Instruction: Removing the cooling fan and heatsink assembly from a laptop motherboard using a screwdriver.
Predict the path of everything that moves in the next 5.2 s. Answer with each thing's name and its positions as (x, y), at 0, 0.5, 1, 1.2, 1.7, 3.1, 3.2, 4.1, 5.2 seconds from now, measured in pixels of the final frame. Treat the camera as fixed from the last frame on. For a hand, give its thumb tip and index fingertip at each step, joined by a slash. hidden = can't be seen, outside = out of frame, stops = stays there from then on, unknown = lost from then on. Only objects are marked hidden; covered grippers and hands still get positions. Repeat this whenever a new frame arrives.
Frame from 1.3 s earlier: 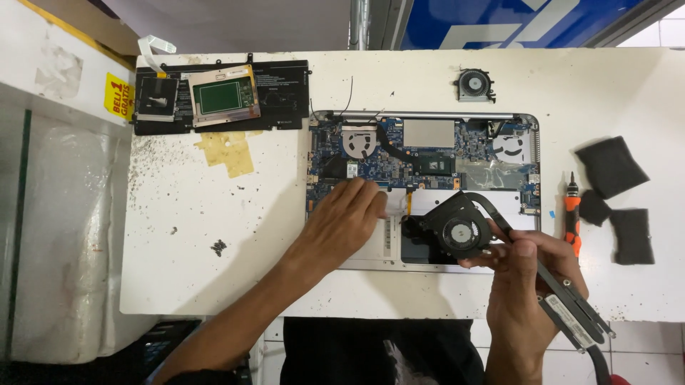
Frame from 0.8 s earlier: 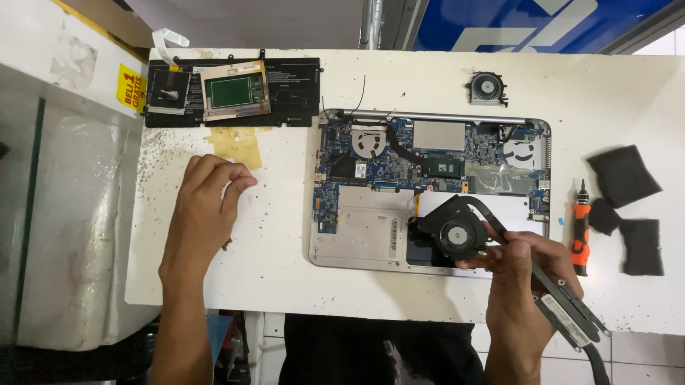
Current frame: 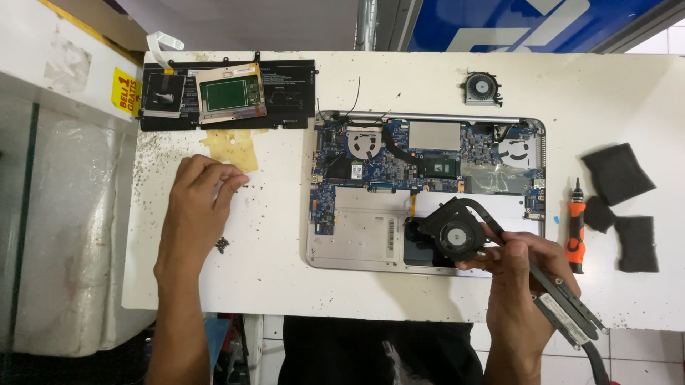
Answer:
black heatsink with heat pipe: (553, 294) (555, 302) (566, 315) (574, 318) (556, 271) (543, 221) (541, 223) (579, 221) (612, 256)
small black cooling fan: (456, 236) (453, 245) (457, 256) (453, 276) (442, 244) (407, 216) (407, 217) (311, 187) (463, 81)
left hand: (242, 180)/(241, 175) (347, 237)/(342, 214) (428, 250)/(442, 212) (430, 282)/(453, 237) (434, 242)/(468, 238) (386, 173)/(442, 206) (390, 180)/(442, 206) (322, 185)/(325, 184) (462, 71)/(459, 63)
right hand: (518, 242)/(507, 238) (518, 251)/(507, 247) (516, 257)/(503, 254) (507, 262)/(495, 262) (474, 230)/(474, 221) (629, 260)/(608, 252) (630, 264)/(611, 256) (653, 264)/(633, 257) outside/(672, 295)

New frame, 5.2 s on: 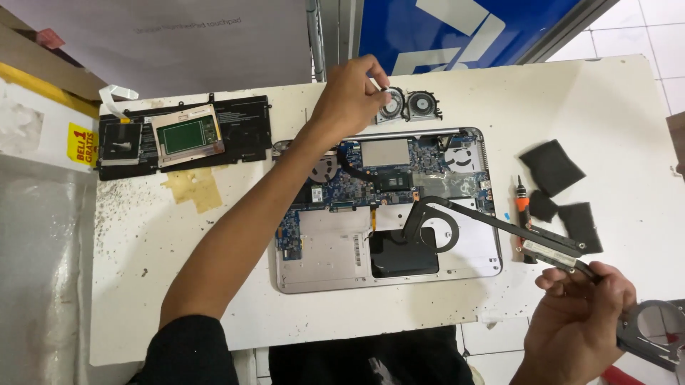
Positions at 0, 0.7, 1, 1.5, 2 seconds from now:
black heatsink with heat pipe: (544, 244) (535, 235) (506, 217) (415, 150) (376, 132)
small black cooling fan: (390, 105) (380, 104) (376, 93) stops
left hand: (391, 95)/(386, 88) (391, 83)/(383, 80) (435, 195)/(463, 236) (367, 182)/(387, 220) (344, 177)/(363, 210)
right hand: (613, 280)/(595, 272) (602, 266)/(584, 260) (580, 226)/(560, 216) (527, 210)/(518, 195) (520, 210)/(524, 213)

